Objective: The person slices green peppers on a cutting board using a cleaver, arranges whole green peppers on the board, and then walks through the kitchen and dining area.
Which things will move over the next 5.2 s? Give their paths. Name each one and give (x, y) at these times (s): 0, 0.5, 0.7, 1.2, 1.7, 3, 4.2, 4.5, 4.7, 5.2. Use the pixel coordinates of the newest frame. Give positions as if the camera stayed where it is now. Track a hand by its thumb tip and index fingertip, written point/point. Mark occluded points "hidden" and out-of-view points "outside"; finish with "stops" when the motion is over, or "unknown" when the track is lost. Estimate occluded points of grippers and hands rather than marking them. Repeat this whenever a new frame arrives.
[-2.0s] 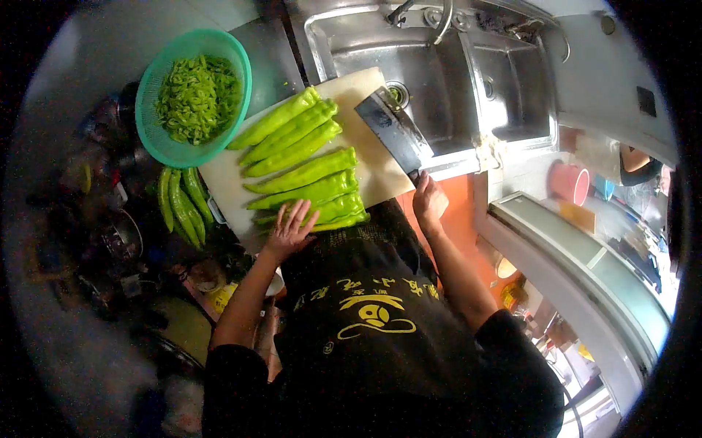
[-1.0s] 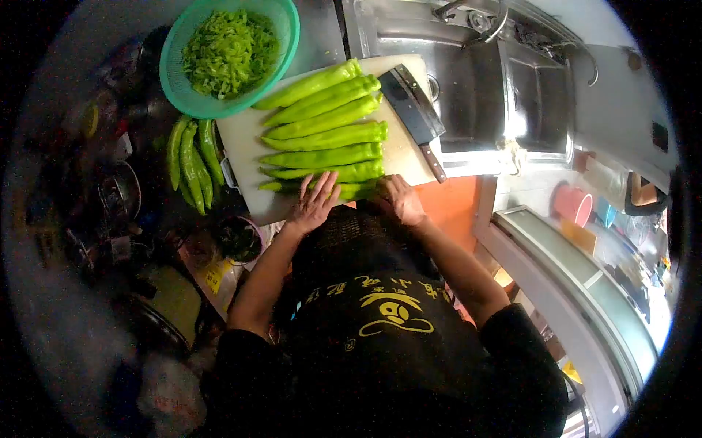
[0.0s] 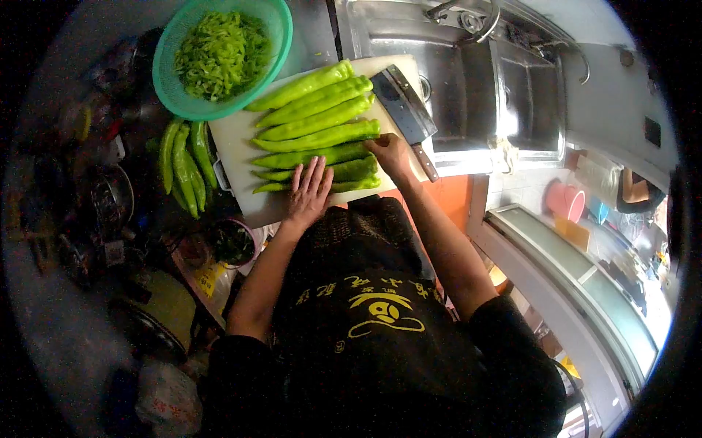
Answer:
long green pepper: (303, 85) (303, 85) (303, 85) (303, 85) (303, 85) (303, 85) (314, 180) (313, 178) (313, 176) (335, 167)
pair of long green peppers: (316, 109) (316, 109) (316, 109) (316, 109) (313, 113) (303, 145) (325, 145) (325, 145) (316, 146) (342, 139)
long green pepper: (319, 138) (321, 138) (323, 141) (330, 181) (333, 182) (333, 182) hidden hidden hidden hidden
left hand: (327, 192)/(330, 169) (330, 190)/(332, 164) (329, 190)/(329, 168) (326, 189)/(331, 165) (325, 185)/(332, 170) (324, 176)/(331, 156) (332, 169)/(325, 145) (328, 169)/(322, 145) (296, 211)/(257, 180) (342, 186)/(340, 141)
right hand: (366, 142)/(377, 143) (363, 138)/(369, 117) (365, 136)/(369, 122) (365, 183)/(368, 169) (339, 128)/(330, 116) (353, 143)/(339, 125) (361, 180)/(350, 155) (354, 171)/(341, 146) (356, 166)/(345, 143) (403, 194)/(422, 174)

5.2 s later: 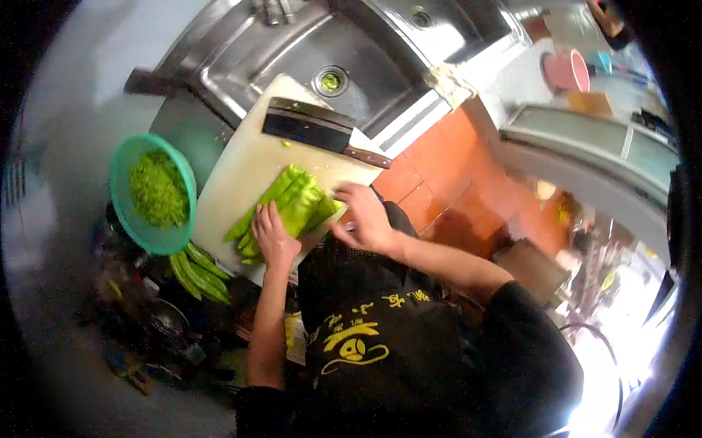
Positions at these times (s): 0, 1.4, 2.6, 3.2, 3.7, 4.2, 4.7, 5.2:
long green pepper: (294, 214) (270, 211) (281, 212) (285, 209) (290, 204) (274, 197) (274, 197) hidden
pair of long green peppers: (270, 199) (264, 183) (276, 191) (268, 195) (272, 190) (250, 185) (250, 185) hidden
left hand: (303, 230)/(271, 202) (275, 221)/(260, 188) (297, 236)/(272, 196) (298, 236)/(267, 196) (292, 232)/(267, 193) (276, 226)/(236, 187) (300, 230)/(265, 198) (358, 173)/(353, 156)
right hand: (334, 222)/(336, 195) (302, 221)/(311, 220) (314, 217)/(314, 213) (294, 200)/(303, 166) (317, 226)/(313, 224) (302, 215)/(299, 214) (385, 206)/(379, 205) (489, 235)/(484, 236)

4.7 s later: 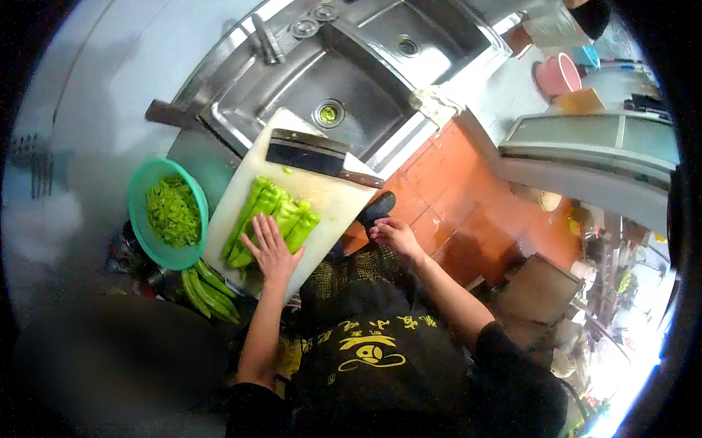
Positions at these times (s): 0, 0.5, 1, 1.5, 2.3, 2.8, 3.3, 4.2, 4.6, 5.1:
left hand: (301, 248)/(267, 217) (351, 193)/(345, 177) (572, 212)/(567, 208) (575, 238)/(573, 235) (620, 244)/(619, 242) (609, 293)/(608, 291) (609, 316)/(608, 315) (606, 333)/(605, 331) (605, 345)/(605, 345) (617, 349)/(617, 349)
right hand: (379, 223)/(374, 223) (490, 247)/(486, 249) (539, 266)/(530, 266) (553, 279)/(547, 286) (603, 281)/(599, 280) (604, 307)/(601, 308) (596, 322)/(593, 322) (593, 344)/(591, 344) (599, 350)/(598, 350) (604, 364)/(603, 366)

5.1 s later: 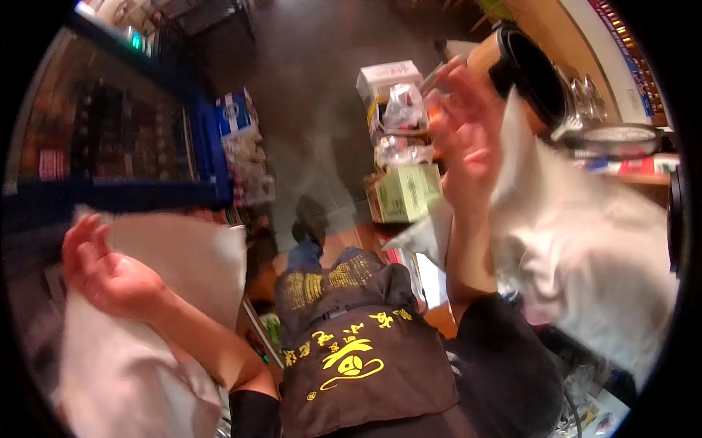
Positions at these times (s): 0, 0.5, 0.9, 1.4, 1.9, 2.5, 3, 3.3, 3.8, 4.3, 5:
split doorway curtain with Chinese characters: (148, 318) (459, 348) (502, 338) (522, 331) stops
left hand: (78, 259)/(75, 235) (242, 54)/(240, 55) (280, 10)/(277, 14) outside (514, 3)/(513, 5) (563, 71)/(557, 79) (562, 76)/(556, 85) (562, 77)/(556, 84) (562, 77)/(556, 84) (560, 78)/(555, 86) (566, 74)/(562, 85)
right hand: (441, 124)/(460, 77) (413, 20)/(411, 20) outside (430, 8)/(428, 13) (470, 21)/(466, 25) (468, 9)/(469, 7) (488, 17)/(485, 16) (491, 10)/(488, 10) (495, 4)/(492, 4) outside outside

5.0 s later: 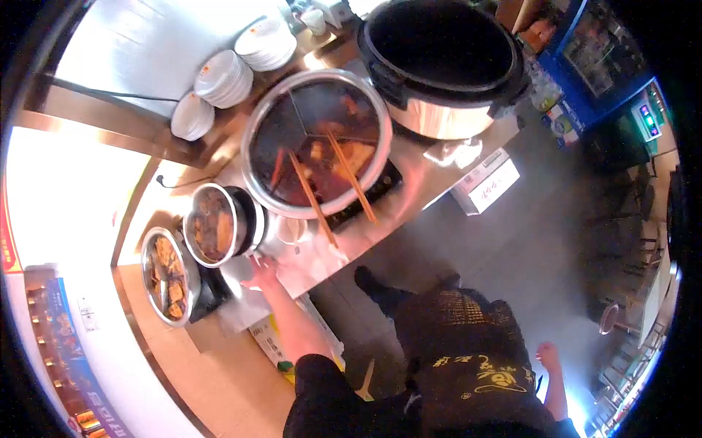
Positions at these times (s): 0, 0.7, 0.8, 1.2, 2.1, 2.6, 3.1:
left hand: (237, 283)/(248, 257) (571, 186)/(564, 193) (578, 164)/(571, 173) (586, 98)/(582, 105) outside outside outside
right hand: (538, 346)/(537, 348) (618, 262)/(614, 241) (640, 235)/(635, 223) unknown

